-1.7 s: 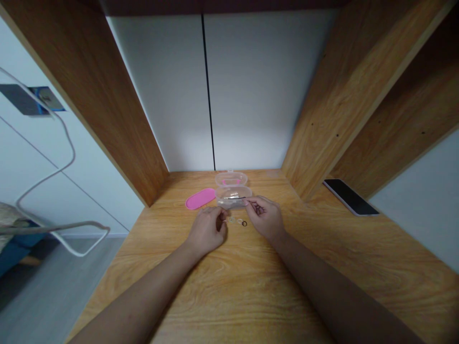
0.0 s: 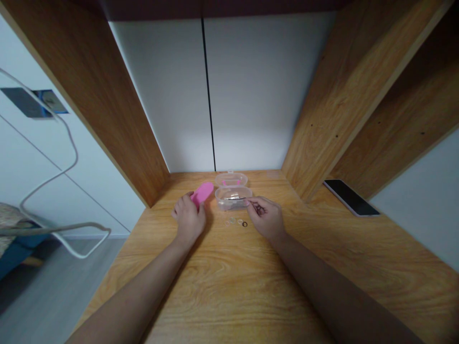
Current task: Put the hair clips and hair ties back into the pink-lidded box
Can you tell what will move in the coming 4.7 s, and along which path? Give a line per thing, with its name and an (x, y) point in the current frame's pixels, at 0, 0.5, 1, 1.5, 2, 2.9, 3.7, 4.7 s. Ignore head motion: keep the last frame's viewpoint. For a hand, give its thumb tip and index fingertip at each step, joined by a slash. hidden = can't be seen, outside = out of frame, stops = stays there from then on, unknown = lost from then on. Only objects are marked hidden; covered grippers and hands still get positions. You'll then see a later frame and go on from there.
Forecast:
pink oval tray: (202, 195) (228, 197) (235, 187) (234, 191) stops
left hand: (200, 202)/(193, 194) (221, 210)/(215, 193) (207, 206)/(204, 191) (206, 209)/(204, 207) (213, 212)/(212, 213) (215, 214)/(221, 192) (216, 216)/(219, 192) (224, 223)/(226, 224)
right hand: (248, 203)/(245, 204) (245, 203)/(241, 195) (250, 196)/(247, 191) (248, 198)/(245, 194) (245, 201)/(245, 196) (242, 203)/(240, 189) (242, 205)/(239, 190) (249, 212)/(243, 210)

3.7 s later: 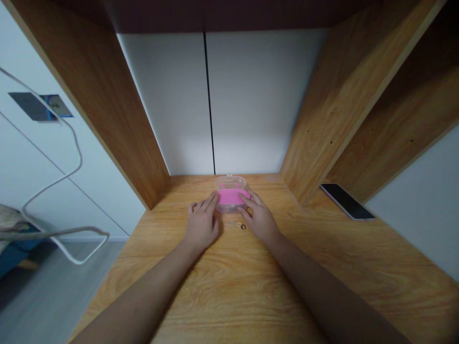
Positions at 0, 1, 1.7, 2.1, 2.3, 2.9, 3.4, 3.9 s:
left hand: (215, 218)/(219, 195) (223, 226)/(225, 226) (225, 227)/(227, 227) (223, 227)/(225, 226) (222, 224)/(222, 225) (221, 222)/(223, 220) (229, 234)/(231, 222) (229, 234)/(232, 222)
right hand: (241, 207)/(238, 193) (248, 215)/(242, 213) unknown

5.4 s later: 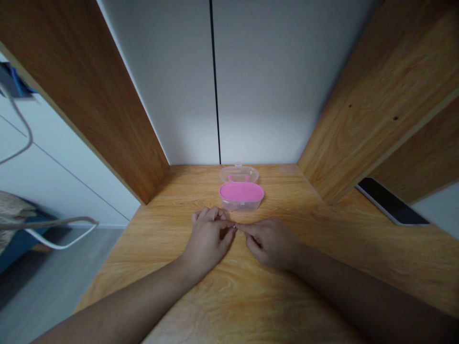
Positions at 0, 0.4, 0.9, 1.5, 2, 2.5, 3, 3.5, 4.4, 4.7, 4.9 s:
small pale blue hair tie: (234, 227) (237, 225) (239, 224) (239, 223) (233, 213) (228, 208) (231, 210) (239, 220) (242, 228) stops
small pale blue hair tie: hidden (240, 226) (241, 224) (242, 221) (246, 212) (250, 206) (247, 209) (242, 219) (242, 227) stops
left hand: (233, 228)/(237, 228) (236, 227)/(239, 227) (239, 226)/(239, 227) (237, 225)/(241, 224) (231, 217)/(233, 217) (226, 211)/(228, 212) (230, 213)/(232, 214) (237, 222)/(239, 222) (242, 230)/(241, 232) stops
right hand: (248, 237)/(236, 232) (244, 227)/(239, 226) (245, 227)/(243, 227) (245, 228)/(244, 228) (251, 215)/(249, 218) (254, 208)/(254, 215) (252, 212)/(250, 217) (247, 222)/(242, 223) (244, 232)/(241, 223) (246, 232)/(242, 230) (245, 232)/(243, 227)

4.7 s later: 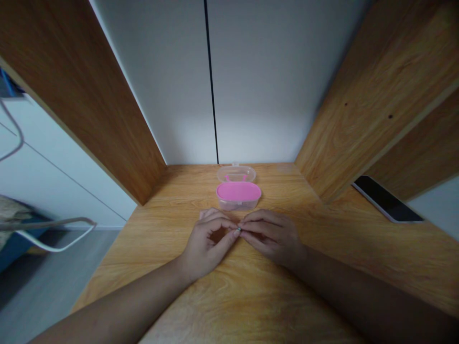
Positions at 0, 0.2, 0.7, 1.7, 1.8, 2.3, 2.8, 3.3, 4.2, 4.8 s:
small pale blue hair tie: (239, 229) (239, 229) (252, 217) (257, 195) (256, 195) (251, 195) stops
small pale blue hair tie: (240, 229) (240, 229) (252, 217) (258, 195) (257, 195) (252, 196) stops
left hand: (238, 231)/(240, 233) (237, 230)/(241, 232) (230, 224)/(237, 223) (228, 223)/(234, 222) (228, 223)/(235, 223) (226, 222)/(232, 221) (224, 227)/(229, 217) (223, 227)/(229, 217) (235, 232)/(238, 233) (238, 230)/(239, 226)
right hand: (243, 232)/(238, 230) (242, 232)/(240, 227) (251, 219)/(252, 217) (255, 194)/(257, 193) (254, 193)/(257, 193) (265, 190)/(258, 192) (243, 227)/(243, 226) (241, 229)/(241, 231) (245, 220)/(241, 222) (245, 223)/(240, 222)

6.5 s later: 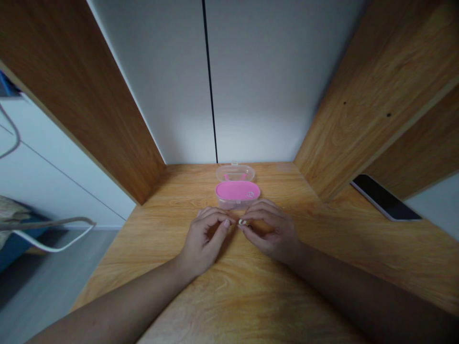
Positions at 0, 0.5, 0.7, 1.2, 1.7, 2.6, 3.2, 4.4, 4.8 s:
small peach hair tie: (240, 222) (240, 224) (238, 225) (237, 223) (233, 219) (235, 219) (231, 215) (237, 222) (238, 225)
small cream hair tie: (243, 222) (241, 223) (239, 225) (238, 223) (236, 219) (240, 217) (247, 210) (240, 227) (242, 228)
left hand: (230, 222)/(236, 227) (233, 223)/(238, 220) (235, 224)/(236, 226) (238, 226)/(237, 225) (233, 222)/(234, 224) (234, 224)/(235, 224) (229, 218)/(232, 219) (236, 227)/(237, 228) (239, 230)/(239, 232)
right hand: (243, 225)/(242, 222) (239, 223)/(237, 222) (238, 225)/(236, 224) (240, 222)/(236, 222) (240, 222)/(237, 221) (243, 221)/(244, 224) (249, 213)/(250, 218) (245, 227)/(243, 230) (246, 230)/(247, 232)

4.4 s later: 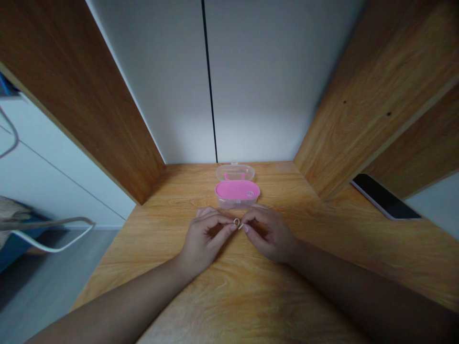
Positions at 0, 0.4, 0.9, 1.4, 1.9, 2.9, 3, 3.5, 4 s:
small peach hair tie: (237, 222) (238, 225) (239, 227) (238, 227) (236, 226) (236, 223) (236, 223) (239, 220) (254, 192)
small cream hair tie: (240, 226) (242, 228) (240, 229) (238, 227) (238, 227) (238, 223) (238, 224) (241, 221) (256, 192)
right hand: (245, 227)/(243, 230) (246, 230)/(247, 232) (243, 228)/(246, 230) (242, 227)/(245, 229) (243, 231)/(239, 225) (243, 227)/(237, 221) (242, 228)/(236, 222) (242, 225)/(239, 221) (254, 193)/(255, 191)

